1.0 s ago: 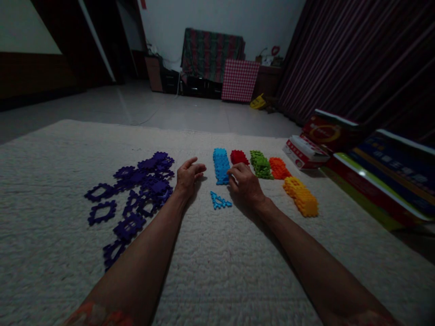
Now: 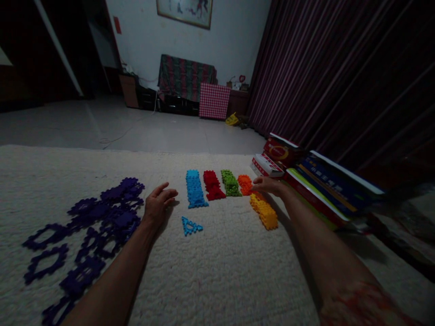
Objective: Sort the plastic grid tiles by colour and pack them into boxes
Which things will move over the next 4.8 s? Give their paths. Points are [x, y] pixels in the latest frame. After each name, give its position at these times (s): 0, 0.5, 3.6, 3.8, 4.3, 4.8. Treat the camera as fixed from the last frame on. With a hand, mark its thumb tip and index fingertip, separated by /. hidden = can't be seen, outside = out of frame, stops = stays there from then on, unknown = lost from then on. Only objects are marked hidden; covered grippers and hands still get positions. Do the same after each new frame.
stack of orange tiles: [245, 185] [245, 184] hidden [246, 177] [247, 176] [253, 173]

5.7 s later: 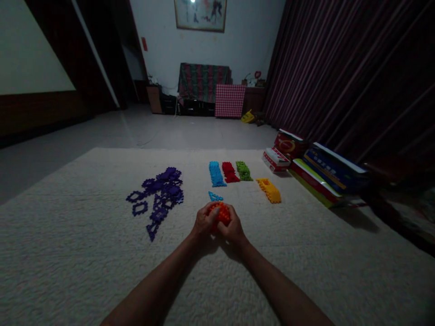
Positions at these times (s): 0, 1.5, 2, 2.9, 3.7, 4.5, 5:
stack of orange tiles: [221, 215] [217, 217] [217, 218] [217, 216] [217, 220] [224, 212] [233, 215]
left hand: [219, 208]/[221, 205] [214, 206]/[217, 207] [211, 204]/[215, 203] [211, 206]/[216, 203] [214, 208]/[218, 209] [227, 211]/[230, 208] [236, 215]/[238, 211]
right hand: [219, 221]/[221, 205] [211, 224]/[214, 203] [213, 226]/[215, 207] [218, 228]/[216, 205] [213, 230]/[216, 203] [257, 191]/[254, 182] [257, 179]/[261, 175]

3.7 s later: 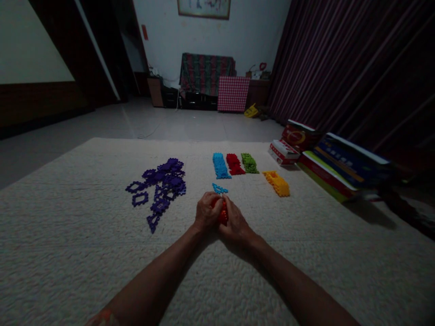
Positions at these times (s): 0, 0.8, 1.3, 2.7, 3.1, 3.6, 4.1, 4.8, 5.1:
stack of orange tiles: [222, 212] [229, 204] [239, 207] stops
small bunch of yellow tiles: [271, 177] [271, 177] [269, 178] [273, 175] [273, 175] [271, 175] [265, 164] [260, 159] [261, 159]
left hand: [219, 199]/[223, 201] [233, 203]/[236, 199] [242, 207]/[245, 203] stops
right hand: [218, 222]/[221, 195] [265, 183]/[261, 173] [264, 171]/[268, 167] [269, 173]/[274, 168] [267, 179]/[276, 169] [267, 181]/[273, 174] [261, 168]/[267, 162] [255, 163]/[261, 155] [261, 163]/[263, 151]

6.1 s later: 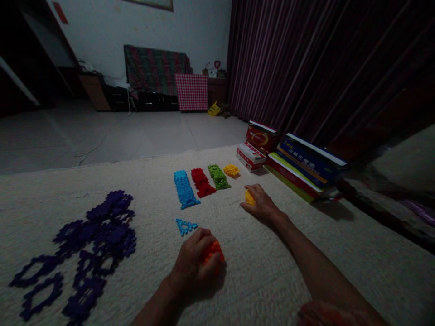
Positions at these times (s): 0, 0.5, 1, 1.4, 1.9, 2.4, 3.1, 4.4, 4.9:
stack of orange tiles: [213, 254] [213, 254] [213, 254] [213, 254] [213, 253] [213, 253] [213, 253] [213, 252] [206, 262]
stack of yellow tiles: [250, 197] [246, 189] [239, 182] [237, 176] [235, 174] [236, 174] [234, 174] [234, 174] [238, 180]
right hand: [243, 203]/[243, 188] [240, 190]/[242, 183] [232, 183]/[235, 177] [232, 177]/[235, 171] [230, 175]/[232, 171] [233, 177]/[234, 169] [233, 180]/[230, 170] [230, 177]/[231, 168] [215, 212]/[208, 208]

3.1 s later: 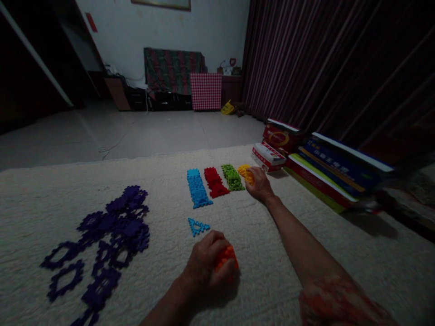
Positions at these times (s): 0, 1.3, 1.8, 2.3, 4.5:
stack of orange tiles: [226, 259] [226, 258] [219, 268] hidden outside
left hand: [229, 260]/[233, 253] [229, 260]/[232, 253] [226, 268]/[230, 261] unknown
right hand: [248, 182]/[245, 170] [245, 179]/[246, 169] [229, 215]/[222, 210] [194, 234]/[189, 229] [203, 256]/[195, 248]

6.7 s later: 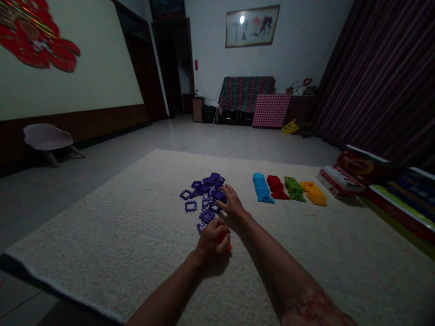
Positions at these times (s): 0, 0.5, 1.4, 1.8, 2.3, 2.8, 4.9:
stack of orange tiles: [225, 240] [225, 242] [250, 242] [278, 238] [289, 243] [290, 244] [259, 244]
small bunch of purple tiles: [219, 197] [226, 204] [243, 209] stops
left hand: [227, 237]/[231, 237] [227, 237]/[230, 237] [250, 238]/[254, 232] [286, 241]/[284, 231] [288, 232]/[287, 224] [288, 231]/[286, 221] [246, 207]/[240, 197]
right hand: [219, 202]/[220, 189] [228, 207]/[222, 198] [249, 257]/[249, 222] [275, 256]/[275, 219] [283, 257]/[282, 228] [286, 258]/[283, 241] [253, 253]/[256, 230]

